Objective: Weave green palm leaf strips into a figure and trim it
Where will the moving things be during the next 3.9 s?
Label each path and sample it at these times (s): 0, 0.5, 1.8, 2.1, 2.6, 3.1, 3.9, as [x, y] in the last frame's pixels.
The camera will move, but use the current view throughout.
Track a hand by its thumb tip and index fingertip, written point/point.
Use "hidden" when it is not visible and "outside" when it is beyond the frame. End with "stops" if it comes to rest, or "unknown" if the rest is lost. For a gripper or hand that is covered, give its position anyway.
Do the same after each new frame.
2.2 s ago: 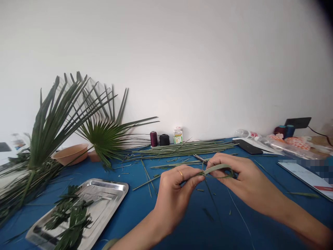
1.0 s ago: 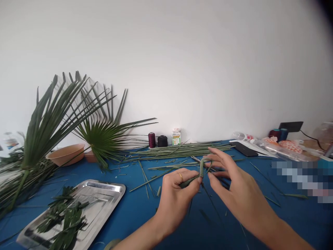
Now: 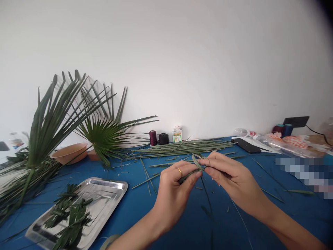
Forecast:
woven green palm leaf figure: [199, 169] [193, 169] [185, 163] [179, 161] [176, 162] [187, 167] [189, 167]
left hand: [201, 173]/[208, 172] [198, 171]/[190, 166] [188, 164]/[185, 160] [179, 159]/[179, 157] [177, 158]/[171, 151] [191, 165]/[189, 162] [189, 161]/[191, 157]
right hand: [206, 169]/[195, 163] [206, 169]/[198, 173] [194, 166]/[194, 160] [195, 173]/[193, 175] [208, 183]/[211, 191] [197, 167]/[193, 165] [199, 165]/[201, 174]

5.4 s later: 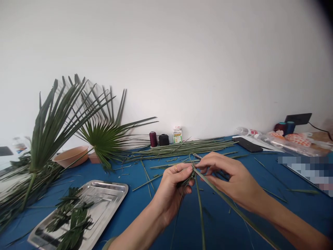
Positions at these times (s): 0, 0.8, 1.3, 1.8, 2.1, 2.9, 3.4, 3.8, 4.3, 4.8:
woven green palm leaf figure: [191, 174] [189, 170] [191, 173] [192, 174] [195, 176] [202, 177] [201, 179] [199, 181] [199, 179] [201, 181]
left hand: [195, 168]/[196, 169] [189, 164]/[189, 161] [190, 166]/[190, 165] [194, 166]/[193, 169] [197, 170]/[196, 172] [191, 194]/[211, 184] [192, 200]/[207, 186] [194, 185]/[203, 175] [201, 182]/[201, 184] [202, 185]/[205, 178]
right hand: [204, 174]/[198, 170] [194, 176]/[194, 171] [197, 167]/[193, 165] [199, 169]/[198, 171] [199, 169]/[197, 178] [213, 179]/[204, 172] [207, 173]/[202, 177] [210, 181]/[207, 186] [208, 178]/[204, 181] [211, 182]/[208, 186]

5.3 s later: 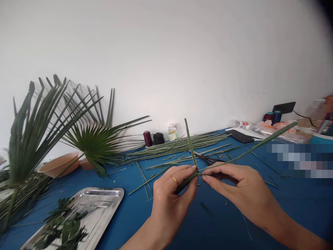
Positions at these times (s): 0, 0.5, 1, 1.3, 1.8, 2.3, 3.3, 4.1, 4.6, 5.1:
left hand: [196, 180]/[199, 170] [195, 178]/[200, 171] [197, 182]/[202, 175] [198, 183]/[197, 179] [190, 189]/[201, 183] [189, 196]/[201, 187] [196, 181]/[192, 176] [201, 180]/[196, 179] [205, 180]/[200, 175] [201, 179]/[199, 179]
right hand: [204, 177]/[200, 176] [202, 175]/[199, 180] [207, 175]/[204, 177] [204, 175]/[206, 179] [207, 181]/[204, 184] [204, 181]/[201, 186] [200, 172]/[197, 173] [204, 168]/[207, 178] [213, 181]/[207, 187] [211, 185]/[208, 184]

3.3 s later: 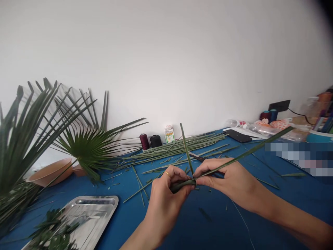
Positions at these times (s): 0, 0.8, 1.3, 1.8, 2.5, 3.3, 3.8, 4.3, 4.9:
woven green palm leaf figure: [190, 182] [194, 183] [196, 185] [195, 183] [193, 182] [192, 186] [196, 186] [196, 192] [203, 202]
left hand: [193, 186]/[188, 181] [198, 186]/[192, 185] [201, 187]/[197, 181] [197, 185]/[195, 185] [197, 184]/[194, 182] [193, 186]/[192, 188] [190, 192]/[194, 195] [201, 193]/[196, 189] [196, 202]/[202, 213]
right hand: [196, 177]/[193, 178] [200, 173]/[204, 183] [210, 188]/[204, 195] [208, 192]/[205, 191] [207, 185]/[201, 192] [209, 194]/[210, 203] [201, 182]/[198, 183] [228, 207]/[226, 224] [223, 208]/[225, 226]

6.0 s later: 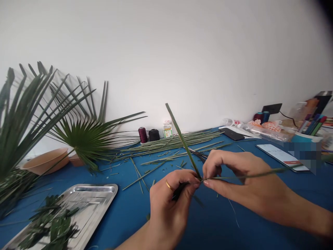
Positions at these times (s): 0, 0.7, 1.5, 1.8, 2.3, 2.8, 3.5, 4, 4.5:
woven green palm leaf figure: [200, 181] [197, 180] [202, 186] [206, 188] [204, 184] [201, 182] [200, 182] [194, 181] [191, 178]
left hand: [195, 184]/[200, 185] [197, 183]/[194, 175] [207, 186]/[206, 193] [207, 185]/[205, 194] [203, 179]/[208, 190] [200, 179]/[205, 187] [200, 181]/[204, 188] [195, 175]/[193, 190] [190, 173]/[190, 183]
right hand: [209, 178]/[211, 181] [206, 176]/[206, 178] [233, 199]/[232, 212] [245, 210]/[242, 220] [214, 184]/[212, 181] [205, 175]/[203, 179] [204, 178]/[202, 179] unknown

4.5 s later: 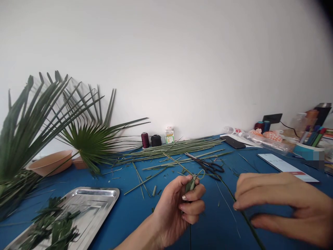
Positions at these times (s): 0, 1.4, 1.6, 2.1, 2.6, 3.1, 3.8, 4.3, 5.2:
woven green palm leaf figure: [193, 182] [189, 178] [189, 177] [190, 179] [194, 187] [196, 185] [195, 179] [194, 175] [185, 175]
left hand: [192, 177]/[193, 187] [186, 178]/[192, 179] [185, 177]/[193, 183] [187, 179]/[192, 184] [192, 188]/[194, 188] [193, 190]/[195, 188] [190, 179]/[195, 185] [191, 176]/[197, 180] [182, 166]/[183, 177]

